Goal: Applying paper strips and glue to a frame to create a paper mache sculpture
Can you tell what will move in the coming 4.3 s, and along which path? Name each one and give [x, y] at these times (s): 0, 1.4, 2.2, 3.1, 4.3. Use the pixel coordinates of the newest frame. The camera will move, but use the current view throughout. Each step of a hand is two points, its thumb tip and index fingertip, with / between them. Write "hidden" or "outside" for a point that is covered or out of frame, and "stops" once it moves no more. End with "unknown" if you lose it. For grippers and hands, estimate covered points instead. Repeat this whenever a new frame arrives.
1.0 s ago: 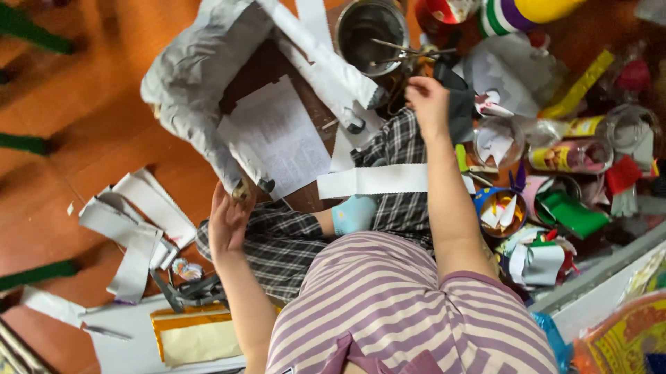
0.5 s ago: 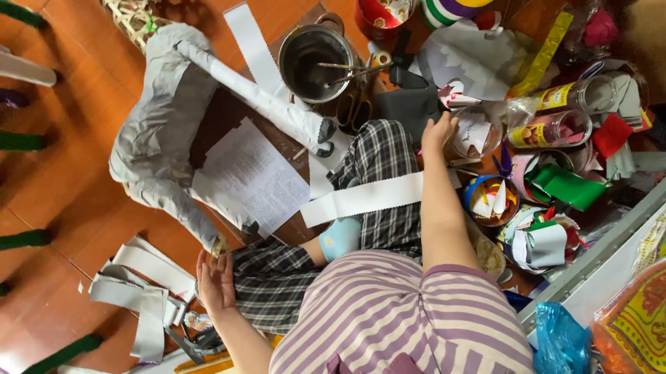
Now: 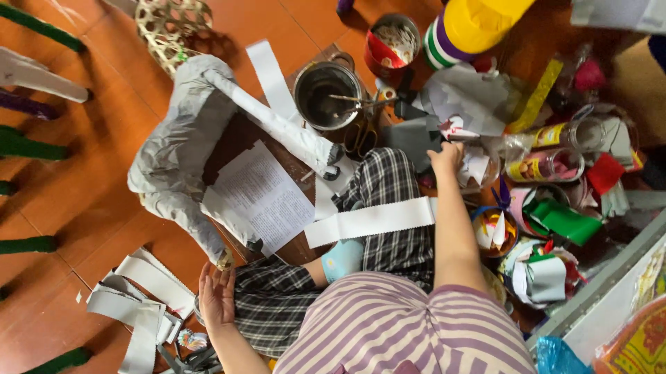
dark gray paper sheet: [412, 140] [443, 138] [405, 167] [179, 306] [142, 326]
left hand: [206, 275]/[208, 264] [219, 274]/[220, 261] [223, 272]/[225, 260] [269, 269]/[247, 255] [197, 285]/[217, 262]
right hand: [428, 150]/[442, 143] [467, 132]/[474, 142] [453, 136]/[461, 146] [285, 238]/[280, 233] [222, 279]/[226, 275]

